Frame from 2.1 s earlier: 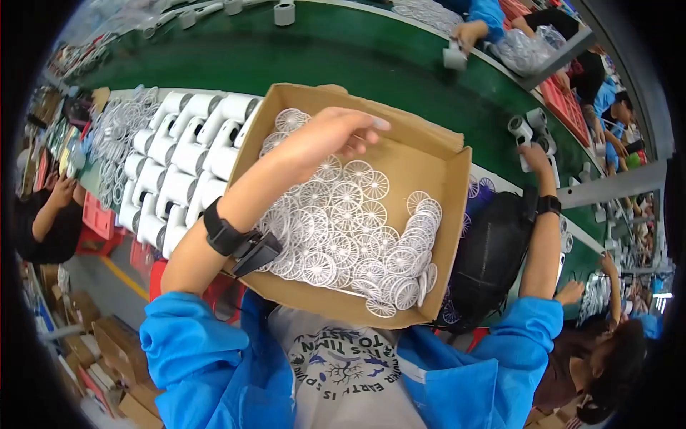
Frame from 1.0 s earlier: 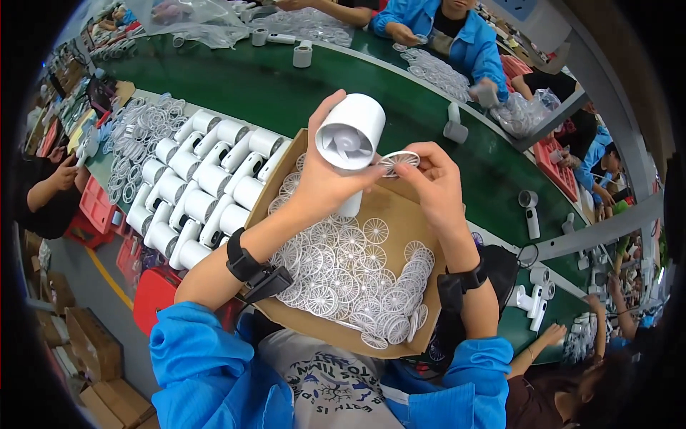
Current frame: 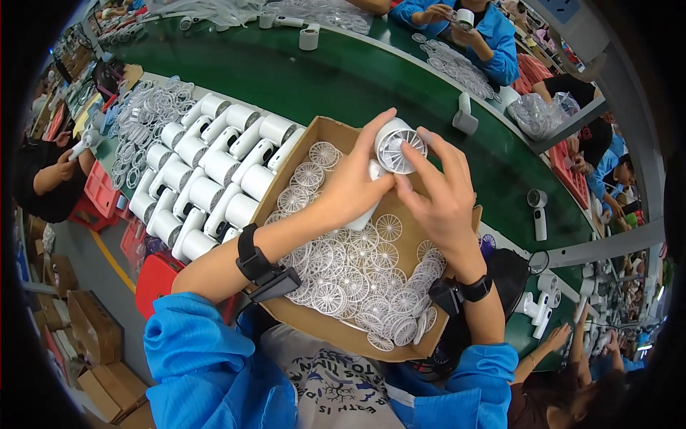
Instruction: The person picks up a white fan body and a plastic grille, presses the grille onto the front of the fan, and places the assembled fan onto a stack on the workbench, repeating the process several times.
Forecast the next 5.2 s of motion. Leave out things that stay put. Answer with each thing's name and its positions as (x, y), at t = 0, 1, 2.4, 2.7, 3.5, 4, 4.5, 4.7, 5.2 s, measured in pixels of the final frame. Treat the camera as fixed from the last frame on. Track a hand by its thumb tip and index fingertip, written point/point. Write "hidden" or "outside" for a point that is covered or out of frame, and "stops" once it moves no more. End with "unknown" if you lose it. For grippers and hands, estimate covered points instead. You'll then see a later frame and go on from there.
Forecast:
white handheld fan body: (386, 161) (398, 170) (89, 137) (86, 185) (119, 196) (127, 181) (132, 176) stops
round white plastic grille: (402, 151) (414, 146) (90, 123) (81, 185) (122, 201) hidden hidden hidden hidden
left hand: (396, 175)/(390, 111) (407, 183)/(407, 125) (122, 115)/(106, 101) (92, 161)/(78, 180) (118, 193)/(115, 199) (125, 179)/(124, 186) (141, 174)/(126, 173) (133, 172)/(123, 170) (138, 185)/(123, 163)
right hand: (407, 177)/(411, 145) (422, 162)/(417, 135) (395, 179)/(374, 170) (388, 186)/(373, 178) (381, 195)/(373, 194) stops

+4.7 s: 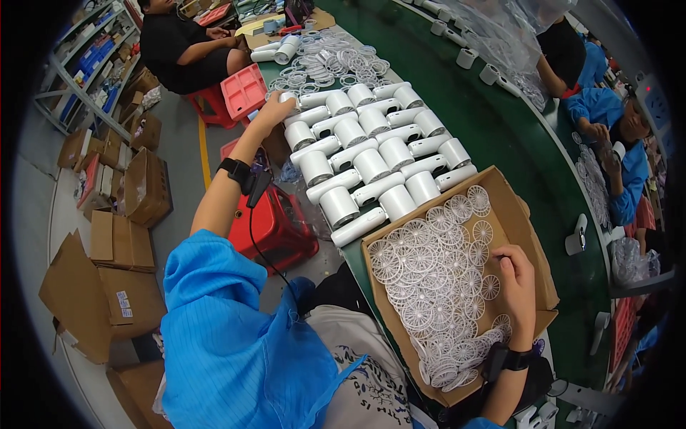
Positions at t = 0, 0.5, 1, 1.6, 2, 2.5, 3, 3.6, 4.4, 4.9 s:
white handheld fan body: (286, 49) (286, 49) (286, 49) (288, 50) (290, 50) (265, 34) (541, 179) (561, 224) (549, 239) (548, 239)
round white plastic grille: hidden hidden hidden hidden (481, 233) (479, 231) (552, 251) (561, 257) (559, 237) (558, 237)
left hand: (296, 101)/(283, 93) (292, 114)/(289, 87) (280, 118)/(297, 96) (259, 63)/(266, 54) (270, 62)/(272, 47) (260, 43)/(248, 33) (545, 224)/(540, 137) (556, 263)/(569, 178) (538, 250)/(560, 198) (536, 250)/(561, 202)
right hand: (503, 261)/(497, 255) (503, 261)/(497, 257) (504, 258)/(499, 255) (487, 278)/(488, 263) (475, 267)/(491, 253) (466, 248)/(479, 234) (542, 252)/(553, 238) (557, 262)/(565, 252) (539, 250)/(562, 236) (539, 250)/(561, 234)

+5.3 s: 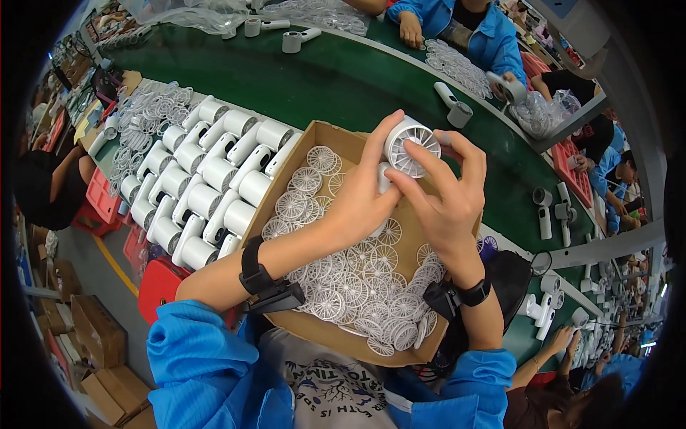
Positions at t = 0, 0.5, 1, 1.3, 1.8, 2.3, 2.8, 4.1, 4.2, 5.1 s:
white handheld fan body: (399, 161) (404, 169) (425, 178) (420, 172) (413, 167) (406, 176) (96, 136) (177, 96) stops
round white plastic grille: (415, 151) (406, 148) (392, 153) (391, 148) (415, 145) (446, 165) (107, 104) (204, 83) (201, 89) (199, 88)
left hand: (401, 180)/(396, 114) (395, 158)/(395, 117) (380, 153)/(389, 114) (376, 145)/(383, 111) (414, 175)/(402, 119) (404, 192)/(407, 108) (123, 99)/(120, 94) (193, 96)/(198, 66) (190, 103)/(196, 73) (194, 102)/(194, 78)
right hand: (396, 179)/(412, 149) (409, 157)/(405, 126) (404, 162)/(414, 124) (396, 162)/(414, 120) (418, 145)/(416, 122) (434, 160)/(445, 113) (346, 212)/(336, 182) (369, 222)/(362, 213) (367, 222)/(360, 214) (358, 227)/(351, 218)

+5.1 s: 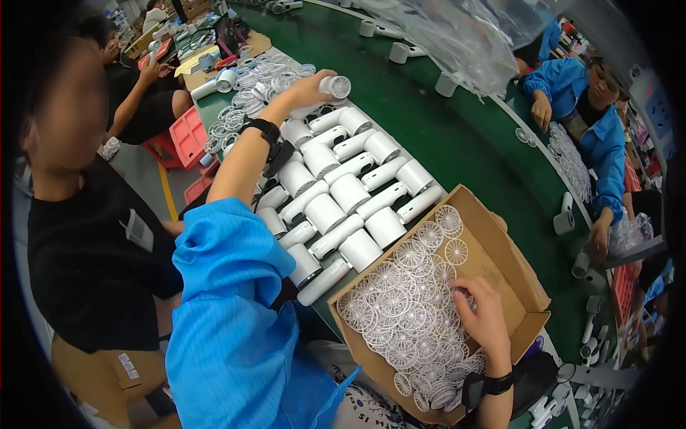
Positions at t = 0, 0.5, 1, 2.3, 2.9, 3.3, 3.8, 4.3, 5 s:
white handheld fan body: (325, 93) (326, 100) (324, 98) (334, 102) (340, 110) stops
white handheld fan body: hidden hidden hidden (225, 82) (225, 82) (223, 81) (235, 44) (343, 69) (524, 242)
round white plastic grille: hidden hidden hidden hidden hidden hidden (460, 287) (488, 263) (546, 269)
left hand: (331, 99)/(337, 74) (337, 101)/(346, 79) (327, 102)/(341, 81) (335, 109)/(347, 84) (214, 95)/(213, 90) (210, 87)/(213, 81) (235, 53)/(226, 28) (342, 76)/(342, 22) (539, 271)/(537, 181)
right hand: (458, 296)/(456, 286) (460, 295)/(457, 285) (460, 295)/(458, 285) (463, 293)/(460, 284) (456, 305)/(455, 283) (455, 313)/(459, 289) (460, 295)/(464, 284) (489, 266)/(495, 253) (538, 279)/(562, 265)

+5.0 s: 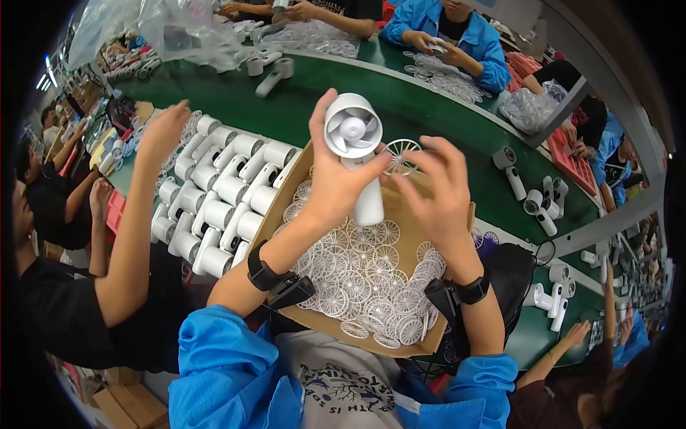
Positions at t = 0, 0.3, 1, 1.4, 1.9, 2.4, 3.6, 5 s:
white handheld fan body: (357, 145) (352, 147) (371, 166) (370, 167) (369, 168) (384, 160) (219, 154) (219, 154)
round white plastic grille: (403, 157) (391, 154) (383, 150) (382, 153) (384, 152) (410, 148) hidden hidden
white handheld fan body: hidden hidden hidden hidden hidden hidden (104, 162) (116, 154)
left hand: (389, 159)/(337, 93) (381, 152)/(336, 103) (386, 177)/(364, 122) (385, 179)/(365, 122) (387, 181)/(370, 126) (399, 168)/(391, 117) (171, 132)/(167, 129) (105, 172)/(106, 166)
right hand: (404, 170)/(416, 144) (395, 175)/(389, 148) (390, 175)/(384, 146) (391, 177)/(381, 149) (392, 178)/(383, 152) (411, 154)/(414, 120) (373, 228)/(362, 207) (414, 272)/(423, 256)

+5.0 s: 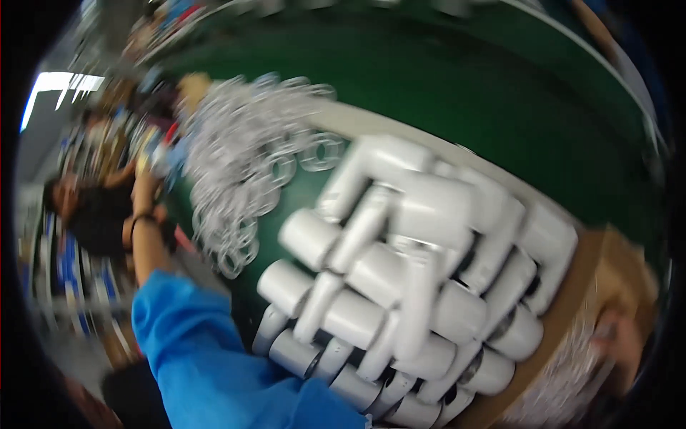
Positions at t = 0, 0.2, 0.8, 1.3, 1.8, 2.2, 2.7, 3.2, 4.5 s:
white handheld fan body: (160, 159) (129, 162) (107, 159) hidden hidden hidden hidden hidden hidden
round white plastic grille: hidden (595, 315) (604, 296) hidden hidden hidden (659, 274) (654, 260) hidden
white handheld fan body: hidden hidden (658, 235) (658, 235) (658, 235) (658, 235) (658, 235) (658, 235) (654, 206)
left hand: (151, 182)/(152, 173) (162, 129)/(161, 123) (135, 120)/(124, 110) unknown
right hand: (590, 350)/(601, 330) (581, 333)/(589, 315) (594, 308)/(594, 295) unknown

